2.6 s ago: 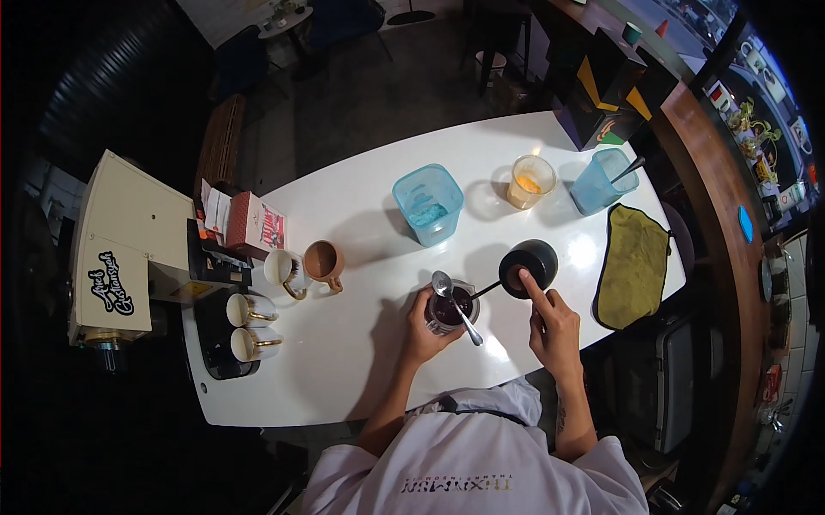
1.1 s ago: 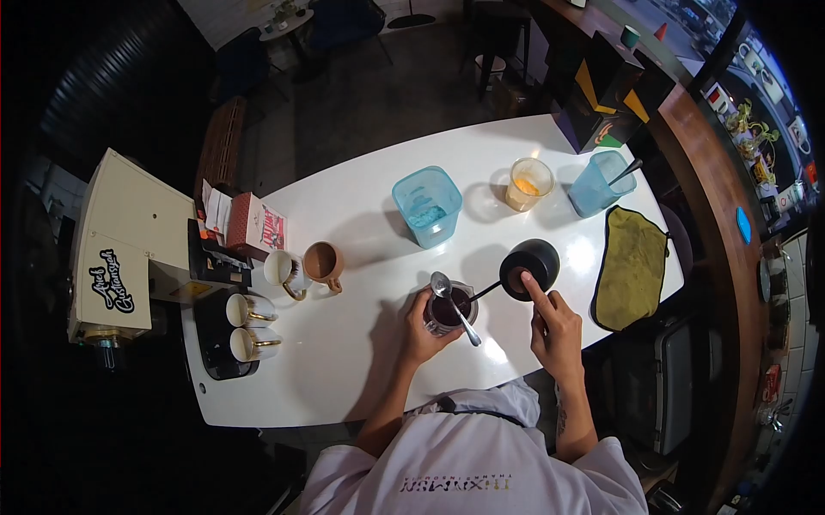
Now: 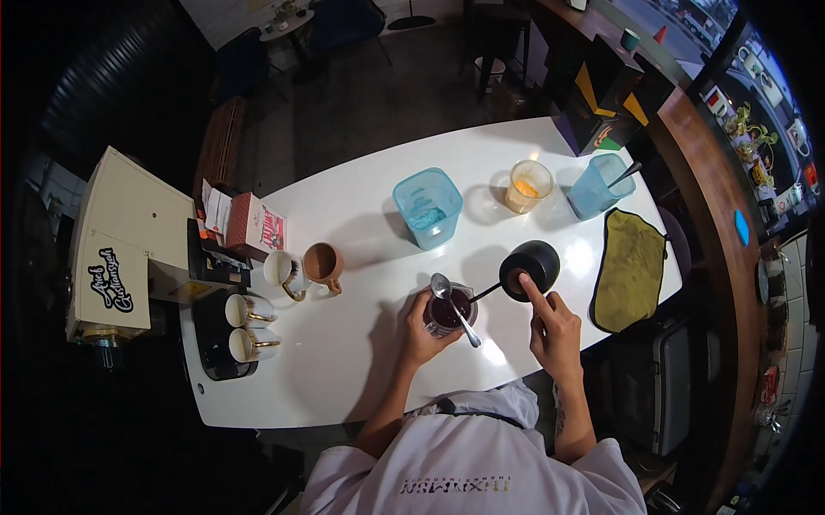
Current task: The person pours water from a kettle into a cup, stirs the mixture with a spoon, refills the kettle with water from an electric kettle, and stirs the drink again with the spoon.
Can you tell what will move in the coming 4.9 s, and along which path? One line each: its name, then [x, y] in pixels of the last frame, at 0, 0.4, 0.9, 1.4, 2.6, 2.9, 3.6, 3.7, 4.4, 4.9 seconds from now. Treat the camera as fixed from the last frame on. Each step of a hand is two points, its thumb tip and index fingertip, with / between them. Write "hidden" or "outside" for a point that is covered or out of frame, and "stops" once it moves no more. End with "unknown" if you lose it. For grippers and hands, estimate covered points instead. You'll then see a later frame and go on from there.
small black gooseneck kettle: [528, 272] [531, 270] [529, 273] [526, 274] [527, 273] [528, 273] [548, 280] [553, 277] [557, 267] [557, 267]
right hand: [538, 320]/[524, 273] [539, 319]/[526, 272] [538, 322]/[522, 276] [538, 324]/[520, 278] [537, 323]/[522, 276] [539, 320]/[526, 273] [554, 306]/[573, 267] [558, 302]/[578, 265] [474, 333]/[471, 345] [485, 336]/[485, 341]

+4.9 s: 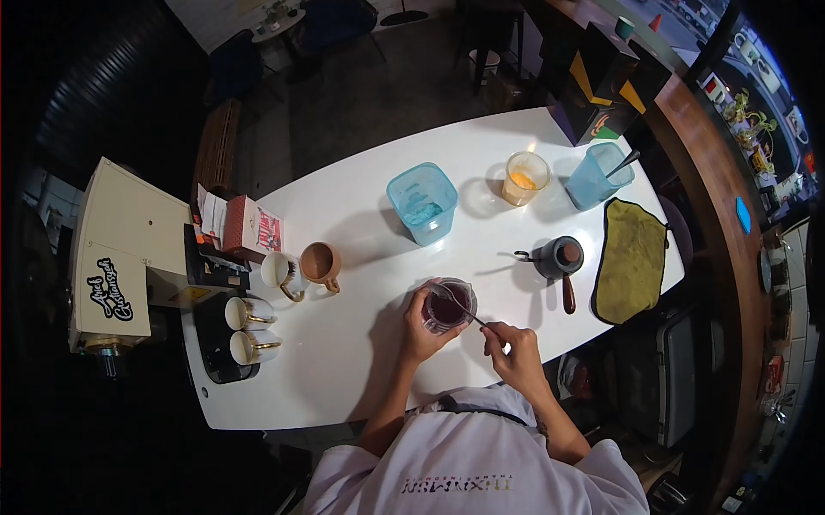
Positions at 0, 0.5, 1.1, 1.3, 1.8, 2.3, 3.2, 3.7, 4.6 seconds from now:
metal spoon: [465, 312] [472, 312] [455, 313] [452, 314] [457, 301] [453, 321] [459, 311] [454, 305] [445, 313]
right hand: [484, 332]/[484, 336] [489, 325]/[488, 321] [460, 319]/[457, 311] [462, 322]/[457, 315] [469, 311]/[460, 298] [470, 326]/[462, 321] [475, 329]/[466, 325] [464, 314]/[458, 307] [462, 328]/[449, 321]

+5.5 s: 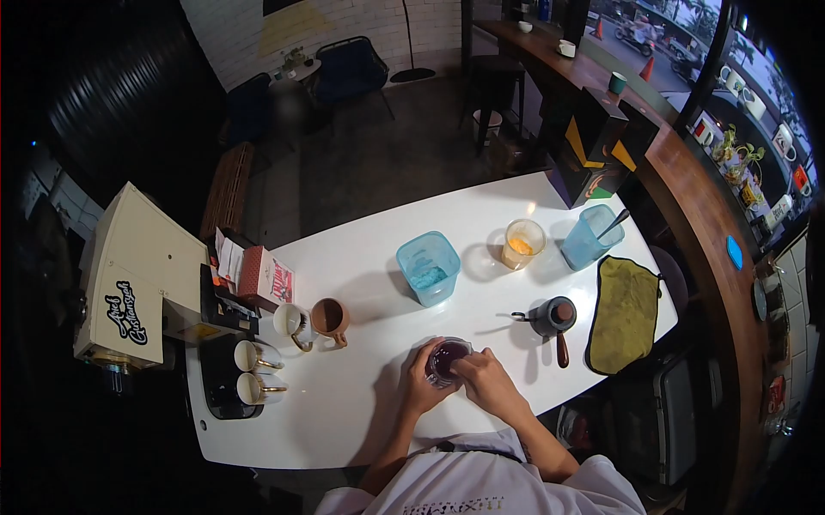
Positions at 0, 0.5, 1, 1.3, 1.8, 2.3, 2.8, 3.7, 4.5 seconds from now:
right hand: [463, 378]/[455, 369] [463, 368]/[457, 353] [476, 374]/[466, 363] [464, 363]/[458, 352] [473, 373]/[467, 363] [460, 364]/[454, 355] [476, 378]/[462, 368] [471, 375]/[464, 367] [462, 379]/[456, 372]

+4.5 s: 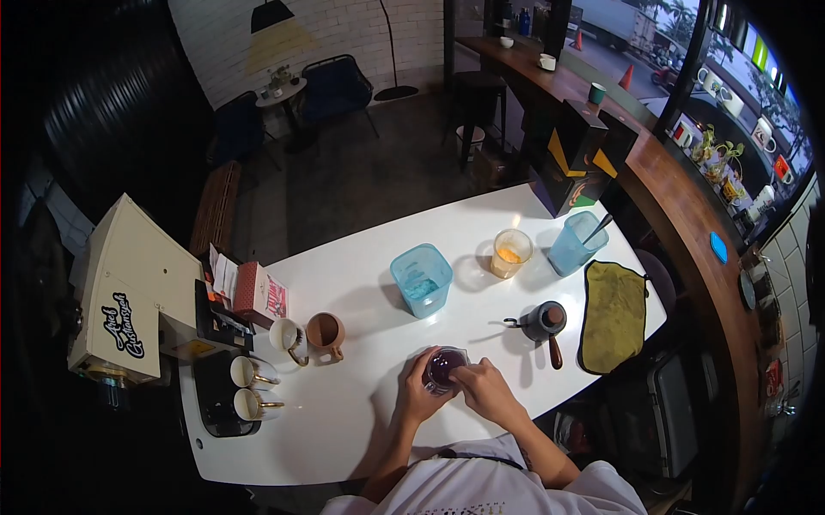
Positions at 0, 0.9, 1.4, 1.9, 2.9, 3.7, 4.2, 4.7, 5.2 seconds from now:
metal spoon: [450, 375] [457, 371] [458, 359] [456, 370] [455, 369] [450, 372] [459, 357] [450, 373] hidden
right hand: [460, 385]/[453, 378] [471, 383]/[461, 376] [459, 363]/[461, 360] [469, 383]/[462, 375] [467, 385]/[460, 372] [465, 387]/[457, 382] [462, 363]/[460, 358] [465, 383]/[455, 378] [457, 366]/[453, 358]

